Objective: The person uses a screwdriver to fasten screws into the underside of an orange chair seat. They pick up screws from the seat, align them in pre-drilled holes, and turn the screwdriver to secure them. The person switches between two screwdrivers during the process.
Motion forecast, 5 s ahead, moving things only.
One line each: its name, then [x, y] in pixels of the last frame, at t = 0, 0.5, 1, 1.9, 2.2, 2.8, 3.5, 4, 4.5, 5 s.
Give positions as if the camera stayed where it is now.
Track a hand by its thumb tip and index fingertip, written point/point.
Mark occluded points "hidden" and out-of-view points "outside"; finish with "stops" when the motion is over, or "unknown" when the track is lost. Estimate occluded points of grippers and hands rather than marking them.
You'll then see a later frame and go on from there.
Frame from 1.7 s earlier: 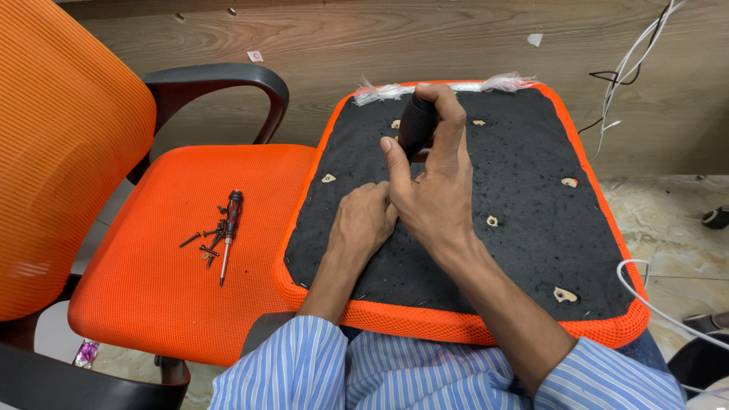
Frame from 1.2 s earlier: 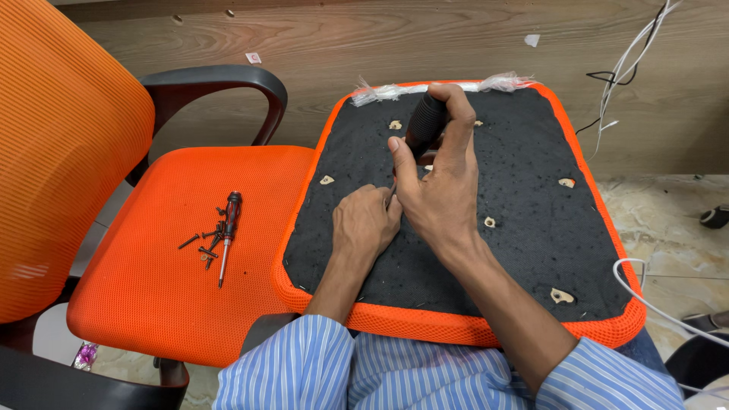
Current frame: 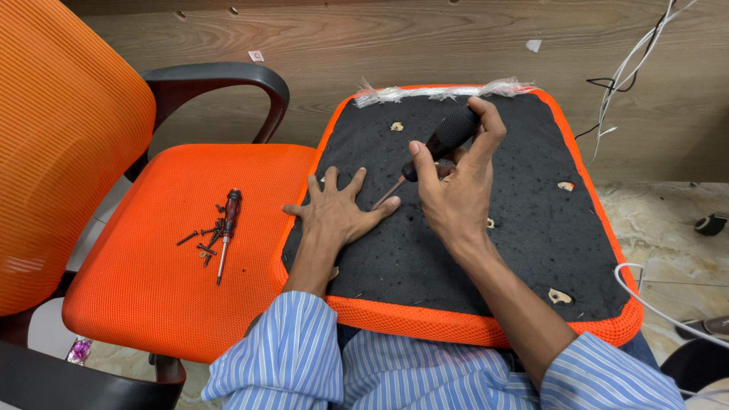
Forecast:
large black-handled screwdriver: [437, 146] [456, 157] [448, 154] [440, 158] [433, 162] [414, 158] [430, 146] [424, 147] [419, 148] [408, 151]
orange seat cushion with black underside: [457, 208] [470, 214] stops
left hand: [399, 204]/[363, 174] [401, 221]/[366, 193] [417, 225]/[405, 218] [406, 239]/[406, 227] [406, 241]/[406, 227] [402, 236]/[404, 227] [406, 239]/[400, 225] [407, 237]/[390, 235] [403, 240]/[397, 231] [405, 243]/[393, 236]
right hand: [416, 144]/[471, 100] [438, 147]/[497, 111] [428, 153]/[504, 98] [408, 179]/[491, 123] [396, 178]/[472, 117] [371, 172]/[429, 118] [409, 163]/[467, 96] [391, 185]/[412, 157] [404, 187]/[407, 147] [398, 192]/[404, 152]

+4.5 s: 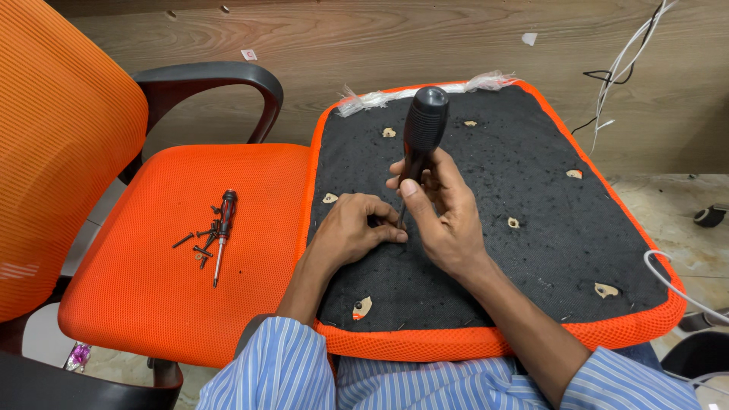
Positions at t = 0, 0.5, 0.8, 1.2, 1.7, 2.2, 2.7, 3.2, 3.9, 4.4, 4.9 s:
large black-handled screwdriver: [419, 146] [407, 149] [410, 152] [413, 143] [411, 141] [392, 157] [394, 154] [398, 146] [406, 143] [417, 140] [401, 146]
right hand: [404, 186]/[407, 146] [398, 192]/[404, 151] [391, 194]/[401, 157] [405, 185]/[411, 142] [402, 188]/[411, 142] [385, 202]/[402, 154] [390, 199]/[402, 157] [391, 193]/[404, 155] [403, 189]/[404, 148] [400, 185]/[414, 143] [392, 194]/[408, 148]

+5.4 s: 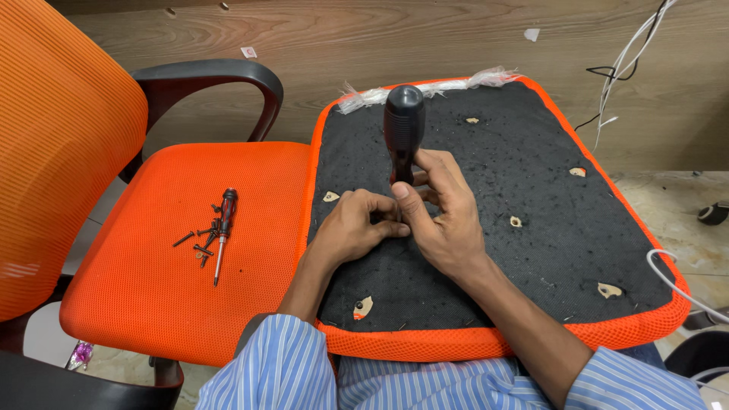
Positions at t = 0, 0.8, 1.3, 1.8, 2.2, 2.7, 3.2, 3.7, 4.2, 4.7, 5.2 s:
large black-handled screwdriver: [403, 142] [413, 137] [404, 137] [409, 134] [415, 143] [416, 132] [403, 139] [399, 138] [391, 150] [406, 138] [428, 144]
left hand: [408, 231]/[398, 231] [403, 233]/[398, 228] [409, 232]/[397, 227] [411, 232]/[383, 231] [410, 235]/[379, 234] [401, 232]/[400, 227] [403, 235]/[402, 228] [400, 238]/[396, 228] stops
right hand: [398, 187]/[401, 149] [394, 186]/[404, 146] [402, 186]/[403, 141] [405, 179]/[412, 136] [387, 190]/[402, 159] [405, 180]/[415, 127] [392, 191]/[408, 135] [395, 189]/[412, 139] [385, 199]/[397, 162] [406, 187]/[411, 138] [394, 187]/[412, 143]

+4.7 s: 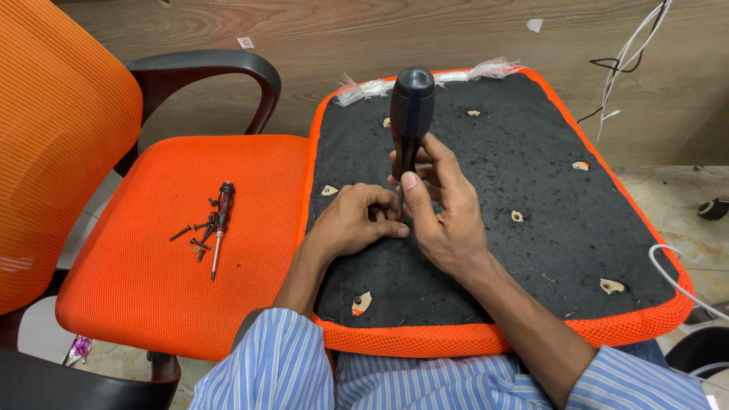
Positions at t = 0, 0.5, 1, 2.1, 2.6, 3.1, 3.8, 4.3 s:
large black-handled screwdriver: [409, 131] [431, 137] [426, 128] [418, 130] stops
left hand: [405, 236]/[392, 228] [405, 231]/[395, 225] [407, 231]/[412, 222] [403, 228]/[396, 223] [404, 236]/[399, 230] [407, 235]/[386, 227] stops
right hand: [408, 180]/[414, 131] [397, 181]/[415, 136] [412, 173]/[426, 120] [403, 179]/[410, 134] [396, 181]/[409, 153] [396, 182]/[406, 141] [396, 182]/[408, 150] [398, 183]/[428, 127]

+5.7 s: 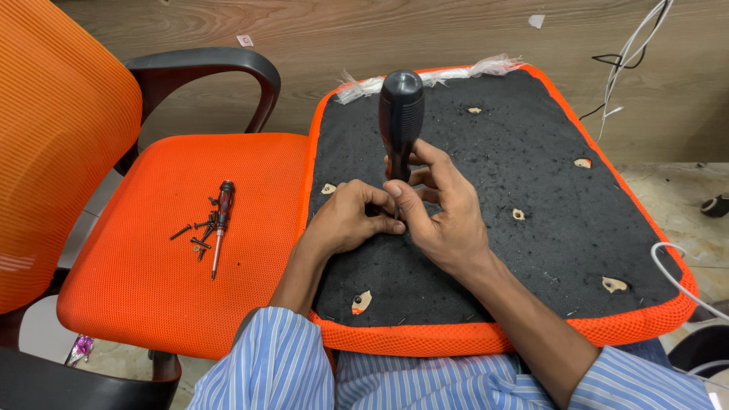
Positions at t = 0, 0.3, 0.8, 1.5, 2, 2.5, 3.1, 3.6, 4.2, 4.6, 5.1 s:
large black-handled screwdriver: [400, 131] [391, 143] [406, 147] [410, 134] [408, 126] [405, 126] [414, 127] [419, 127] [411, 124] [414, 123] [401, 138]
left hand: [402, 230]/[398, 224] [401, 224]/[401, 215] [400, 225]/[397, 219] [407, 225]/[391, 227] [406, 221]/[405, 216] [408, 226]/[398, 218] [407, 223]/[383, 221] [408, 226]/[390, 224] [406, 225]/[402, 221] [405, 226]/[407, 222] [407, 226]/[404, 217]
right hand: [390, 186]/[404, 138] [386, 197]/[403, 157] [382, 193]/[404, 158] [391, 186]/[405, 143] [406, 176]/[416, 127] [400, 181]/[414, 130] [396, 182]/[418, 129] [397, 183]/[419, 127] [401, 180]/[419, 128] [403, 178]/[415, 127] [392, 188]/[401, 148]

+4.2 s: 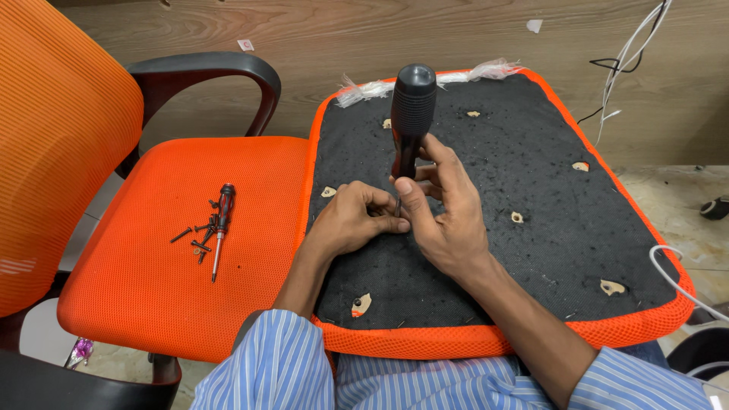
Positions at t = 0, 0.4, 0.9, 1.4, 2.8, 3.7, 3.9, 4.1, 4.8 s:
large black-handled screwdriver: [410, 128] [413, 126] [400, 141] [409, 133] [418, 124] [422, 126] [416, 124] [418, 124] [426, 124]
right hand: [400, 183]/[418, 131] [403, 181]/[414, 130] [392, 191]/[400, 152] [392, 188]/[408, 137] [411, 174]/[420, 127] [400, 181]/[422, 125] [409, 175]/[420, 122] [411, 176]/[422, 121] [417, 173]/[428, 117]

